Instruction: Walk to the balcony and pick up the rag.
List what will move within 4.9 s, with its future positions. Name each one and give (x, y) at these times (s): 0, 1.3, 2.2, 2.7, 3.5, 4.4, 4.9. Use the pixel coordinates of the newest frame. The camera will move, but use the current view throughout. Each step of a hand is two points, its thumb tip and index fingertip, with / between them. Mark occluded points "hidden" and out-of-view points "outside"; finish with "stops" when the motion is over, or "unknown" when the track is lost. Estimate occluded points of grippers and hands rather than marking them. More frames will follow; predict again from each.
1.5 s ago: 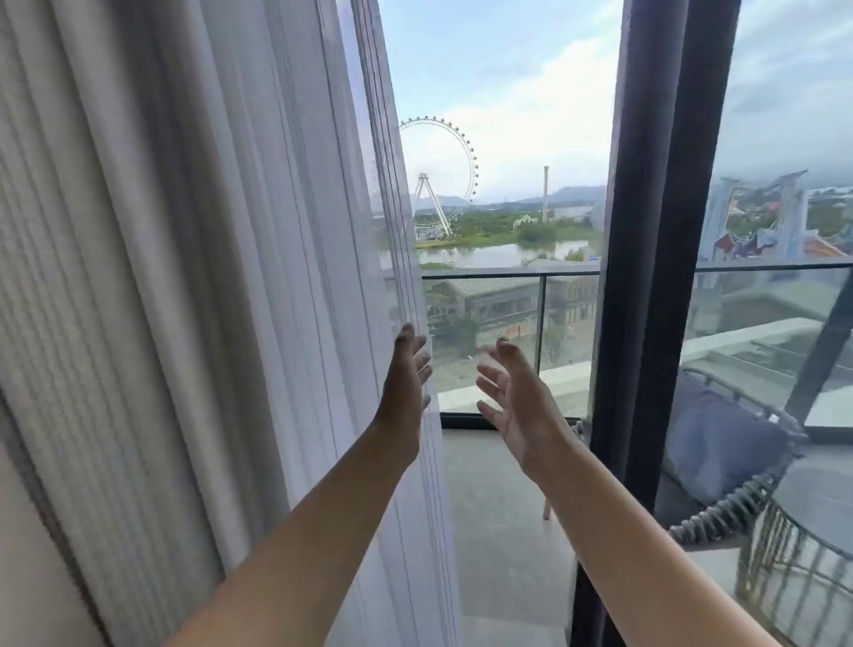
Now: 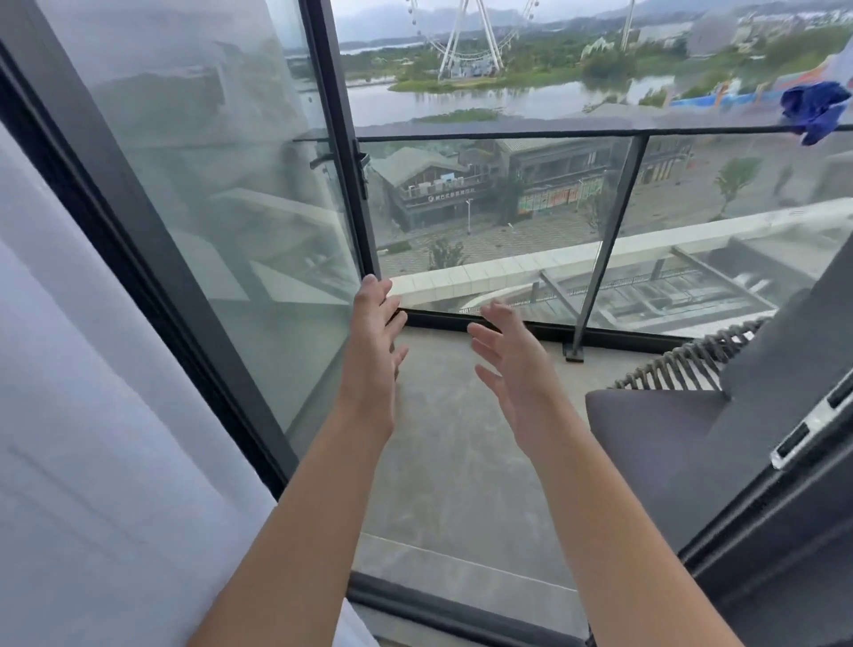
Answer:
left hand: (367, 277)/(391, 273) (355, 147)/(374, 153) (430, 105)/(437, 111) (458, 87)/(470, 94) (575, 49)/(589, 57) (722, 15)/(736, 25) (760, 22)/(774, 36)
right hand: (491, 305)/(476, 306) (426, 163)/(420, 170) (476, 126)/(471, 133) (500, 101)/(498, 107) (619, 67)/(619, 74) (752, 35)/(740, 39) (769, 44)/(786, 46)

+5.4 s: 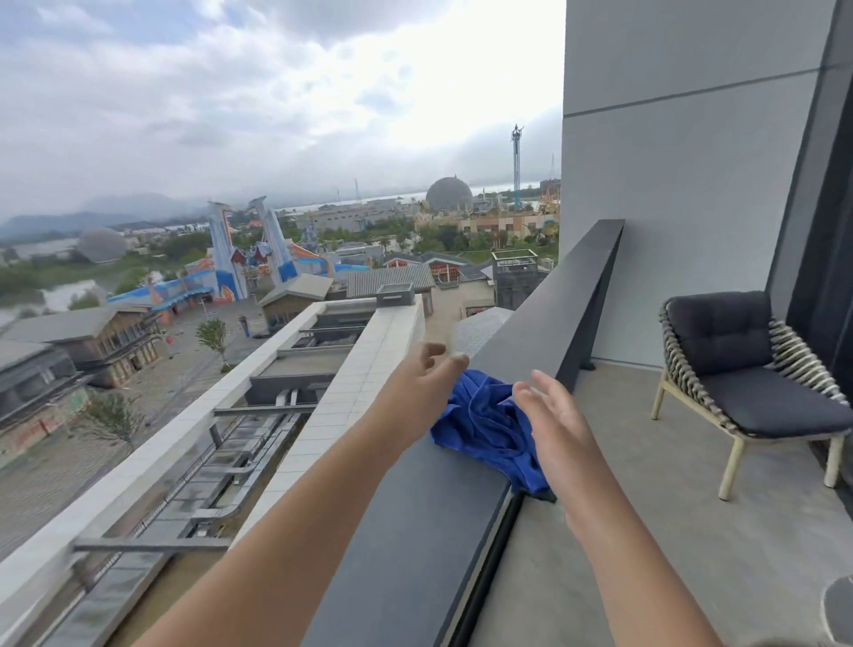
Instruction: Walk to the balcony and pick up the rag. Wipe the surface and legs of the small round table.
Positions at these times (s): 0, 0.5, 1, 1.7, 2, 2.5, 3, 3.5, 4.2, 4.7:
blue cloth rag: (489, 427) (490, 434) (479, 426) (477, 431) (479, 433) (483, 434) (518, 411) (597, 336) outside outside
left hand: (462, 353)/(452, 347) (487, 400)/(470, 366) (487, 392)/(480, 375) (487, 393)/(477, 378) (486, 392)/(476, 379) (491, 388)/(474, 382) (512, 352)/(499, 331) (593, 297)/(582, 333) outside outside
right hand: (515, 384)/(529, 363) (491, 399)/(483, 358) (476, 421)/(476, 363) (467, 418)/(471, 363) (467, 417)/(472, 362) (467, 420)/(470, 377) (521, 396)/(519, 380) (607, 340)/(613, 327) outside outside

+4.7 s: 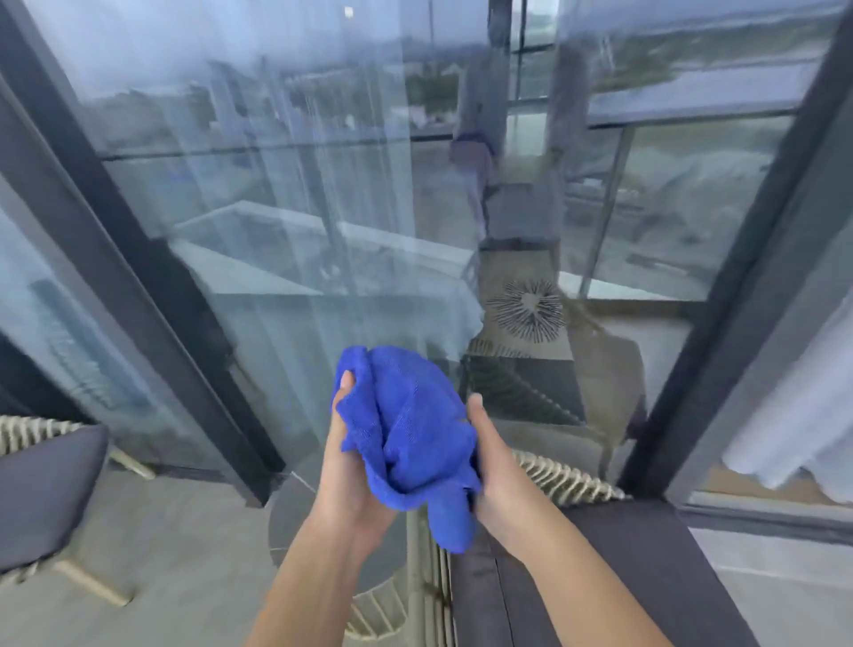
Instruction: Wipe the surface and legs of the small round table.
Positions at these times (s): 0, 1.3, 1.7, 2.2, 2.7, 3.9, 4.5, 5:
blue cloth rag: (408, 434) (343, 418) (281, 370) (205, 372) (238, 423) (192, 383) (149, 441) (144, 416)
left hand: (365, 383)/(397, 434) (314, 370)/(377, 379) (267, 340)/(309, 349) (188, 344)/(225, 347) (218, 389)/(243, 391) (180, 348)/(201, 359) (128, 383)/(156, 389) (124, 362)/(151, 371)
right hand: (459, 383)/(411, 415) (338, 401)/(348, 373) (278, 356)/(310, 327) (203, 354)/(216, 344) (239, 409)/(253, 399) (191, 367)/(210, 366) (152, 422)/(173, 419) (146, 401)/(166, 405)

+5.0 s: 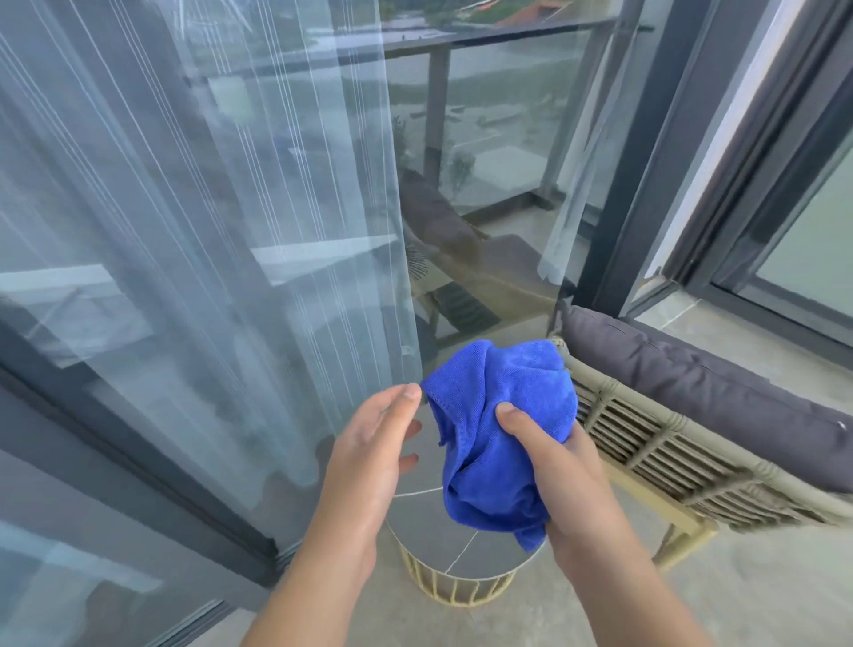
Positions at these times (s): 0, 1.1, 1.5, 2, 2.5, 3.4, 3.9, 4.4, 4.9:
blue cloth rag: (498, 434) (489, 475) (487, 480) (488, 479) (488, 480) (486, 479) (487, 483) (476, 492) (432, 508)
left hand: (411, 383)/(420, 387) (445, 463)/(434, 443) (446, 484)/(441, 461) (446, 482)/(441, 459) (446, 481)/(441, 458) (446, 481)/(440, 458) (450, 483)/(441, 461) (444, 486)/(440, 475) (401, 467)/(398, 467)
right hand: (498, 407)/(503, 402) (484, 491)/(495, 466) (470, 500)/(494, 476) (473, 500)/(497, 476) (473, 500)/(498, 476) (472, 496)/(496, 474) (473, 497)/(495, 472) (464, 505)/(477, 480) (420, 523)/(428, 481)

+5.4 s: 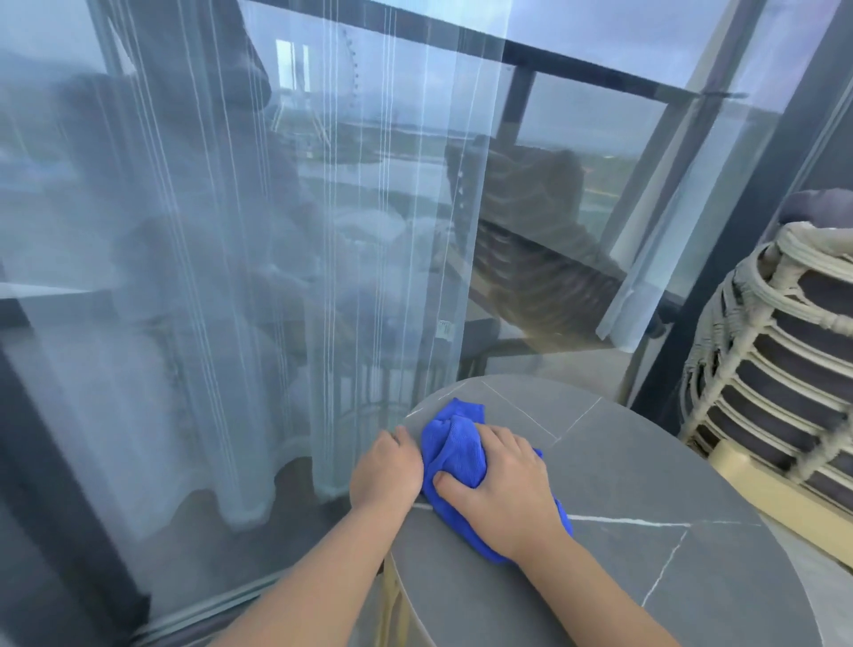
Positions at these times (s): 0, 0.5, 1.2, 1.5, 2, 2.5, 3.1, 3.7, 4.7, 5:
blue cloth rag: (464, 467) (474, 401) (555, 390) (589, 414) (594, 475) (476, 487) (436, 424) (419, 418) (494, 551) (514, 590)
left hand: (393, 428)/(397, 450) (393, 423)/(395, 446) (388, 425)/(394, 451) (388, 426)/(395, 454) (387, 430)/(394, 454) (393, 428)/(398, 455) (381, 425)/(397, 446) (383, 399)/(380, 434) (400, 429)/(388, 449) (397, 432)/(390, 457)
right hand: (442, 476)/(455, 455) (454, 394)/(471, 394) (537, 381)/(554, 387) (570, 403)/(588, 411) (576, 470)/(592, 473) (452, 491)/(467, 467) (413, 420)/(437, 416) (391, 407)/(418, 412) (467, 566)/(490, 510) (488, 618)/(510, 552)

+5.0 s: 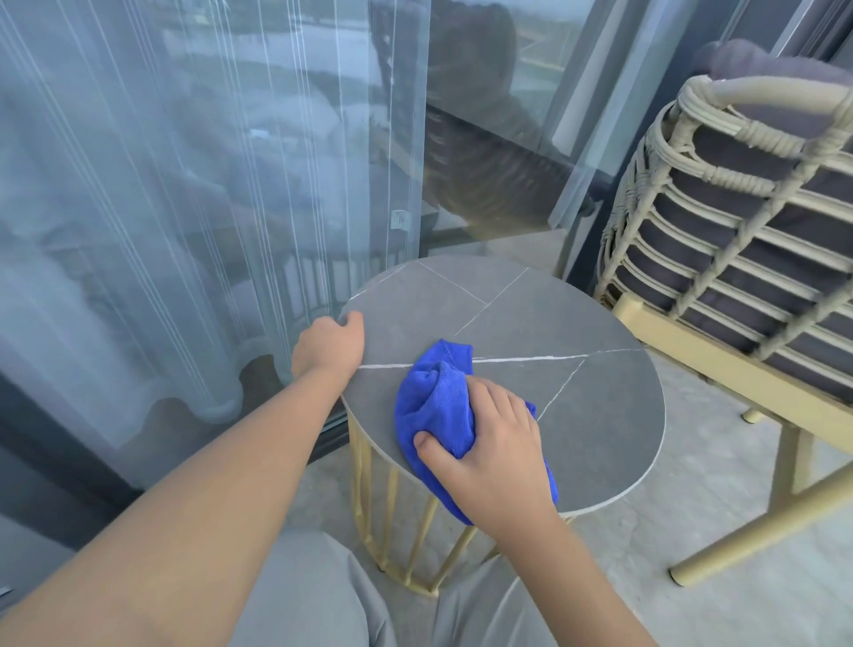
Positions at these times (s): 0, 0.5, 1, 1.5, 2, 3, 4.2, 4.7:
blue cloth rag: (446, 414) (509, 415) (604, 379) (592, 329) (539, 291) (403, 333) (570, 297) (513, 287)
right hand: (425, 433)/(444, 391) (492, 425)/(510, 396) (589, 377)/(606, 367) (575, 322)/(596, 312) (523, 284)/(544, 280) (391, 345)/(400, 313) (558, 287)/(568, 292) (497, 281)/(514, 280)

